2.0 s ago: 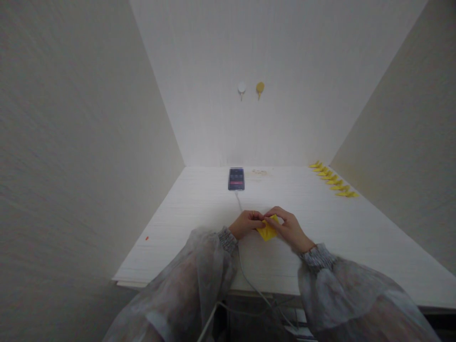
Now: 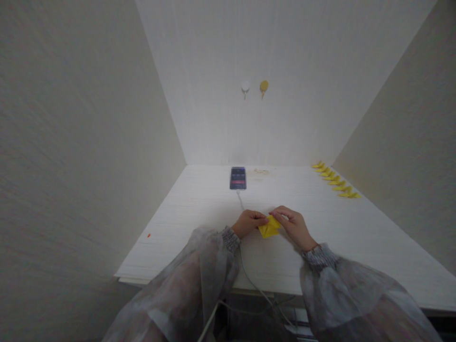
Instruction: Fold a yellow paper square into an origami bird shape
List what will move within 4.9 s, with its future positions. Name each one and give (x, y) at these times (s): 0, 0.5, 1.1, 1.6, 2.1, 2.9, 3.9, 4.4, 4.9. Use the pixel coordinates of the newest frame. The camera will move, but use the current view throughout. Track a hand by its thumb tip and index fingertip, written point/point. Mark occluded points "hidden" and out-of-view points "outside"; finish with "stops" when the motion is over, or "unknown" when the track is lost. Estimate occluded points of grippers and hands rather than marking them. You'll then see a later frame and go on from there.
yellow folded origami paper: (269, 227) (268, 221) (265, 220) (265, 220) (265, 219) (267, 217) (267, 220) (267, 216) (269, 212)
left hand: (269, 221)/(270, 223) (268, 219)/(268, 219) (264, 216)/(264, 214) (265, 218)/(265, 215) (267, 218)/(266, 215) (270, 218)/(269, 213) (271, 224)/(268, 215) (268, 216)/(267, 212) (269, 215)/(271, 213)
right hand: (274, 213)/(270, 217) (281, 207)/(273, 208) (273, 213)/(266, 211) (272, 216)/(265, 212) (270, 215)/(266, 212) (270, 216)/(268, 211) (270, 215)/(269, 216) (274, 213)/(271, 213) (276, 209)/(275, 209)

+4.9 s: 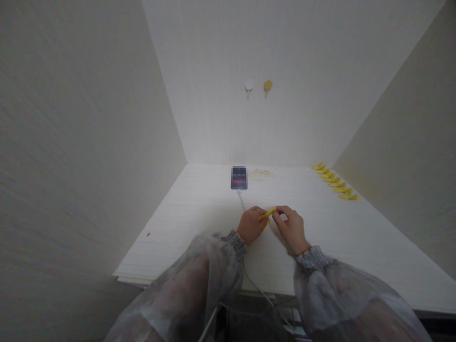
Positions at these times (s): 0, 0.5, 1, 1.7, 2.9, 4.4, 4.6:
yellow folded origami paper: (268, 215) (269, 215) (266, 224) (265, 228) stops
left hand: (268, 218)/(270, 215) (266, 219)/(269, 215) (268, 224)/(268, 220) (271, 227)/(269, 224) (274, 227)/(272, 227) stops
right hand: (275, 212)/(273, 212) (274, 211)/(271, 207) (279, 208)/(274, 203) (270, 215)/(262, 216) (271, 213)/(268, 218) stops

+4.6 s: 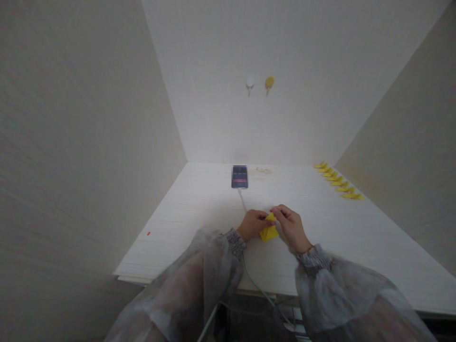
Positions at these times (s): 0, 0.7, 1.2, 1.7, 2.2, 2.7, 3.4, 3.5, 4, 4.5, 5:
yellow folded origami paper: (269, 228) (270, 229) (269, 224) (268, 221) (269, 219) (269, 218) (268, 217) (268, 217) (268, 217) (264, 209) (263, 208)
left hand: (277, 224)/(274, 225) (277, 224)/(273, 226) (274, 224)/(270, 214) (272, 220)/(262, 208) (271, 215)/(263, 208) (269, 212)/(266, 206) (266, 210)/(264, 205) (267, 211)/(263, 204) (268, 213)/(266, 212) (261, 204)/(260, 203) (261, 204)/(261, 204)
right hand: (275, 209)/(272, 213) (273, 211)/(272, 218) (271, 214)/(269, 215) (269, 215)/(270, 216) (271, 213)/(272, 213) (270, 213)/(273, 213) (274, 211)/(269, 211) (273, 211)/(269, 210) (272, 213)/(272, 211) (267, 213)/(264, 221) (264, 220)/(264, 224)

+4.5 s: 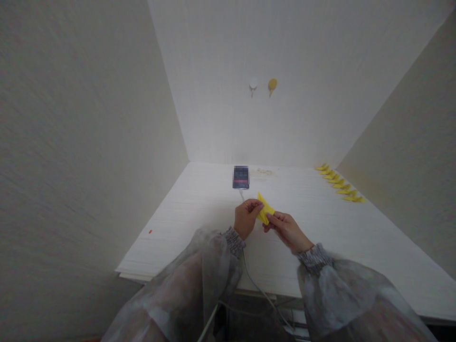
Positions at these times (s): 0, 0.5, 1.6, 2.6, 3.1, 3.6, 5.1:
yellow folded origami paper: (265, 210) (265, 208) (260, 217) (264, 221) (268, 220) (267, 219) (269, 211)
left hand: (263, 205)/(262, 204) (262, 205)/(262, 204) (257, 202)/(251, 202) (262, 204)/(261, 205) (254, 197)/(255, 200) (262, 203)/(262, 208) (269, 212)/(260, 201)
right hand: (268, 214)/(265, 222) (265, 220)/(265, 224) (265, 227)/(266, 232) (264, 221)/(264, 222) (267, 219)/(267, 222) (267, 218)/(265, 220) (278, 219)/(270, 217)

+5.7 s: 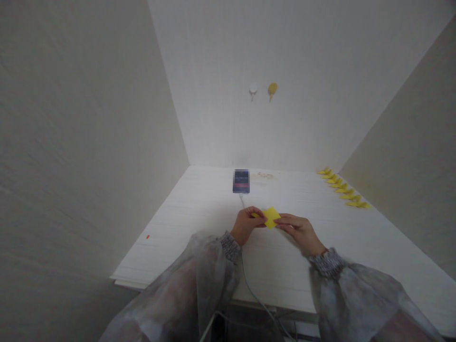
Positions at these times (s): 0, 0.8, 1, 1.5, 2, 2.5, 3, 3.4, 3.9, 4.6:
right hand: (278, 225)/(273, 222) (280, 223)/(280, 224) (280, 222)/(280, 222) (280, 220)/(280, 221) (279, 220)/(281, 221) (280, 219)/(280, 219) (280, 218)/(281, 220) (280, 218)/(281, 221) (280, 218)/(284, 220) (280, 218)/(285, 216)

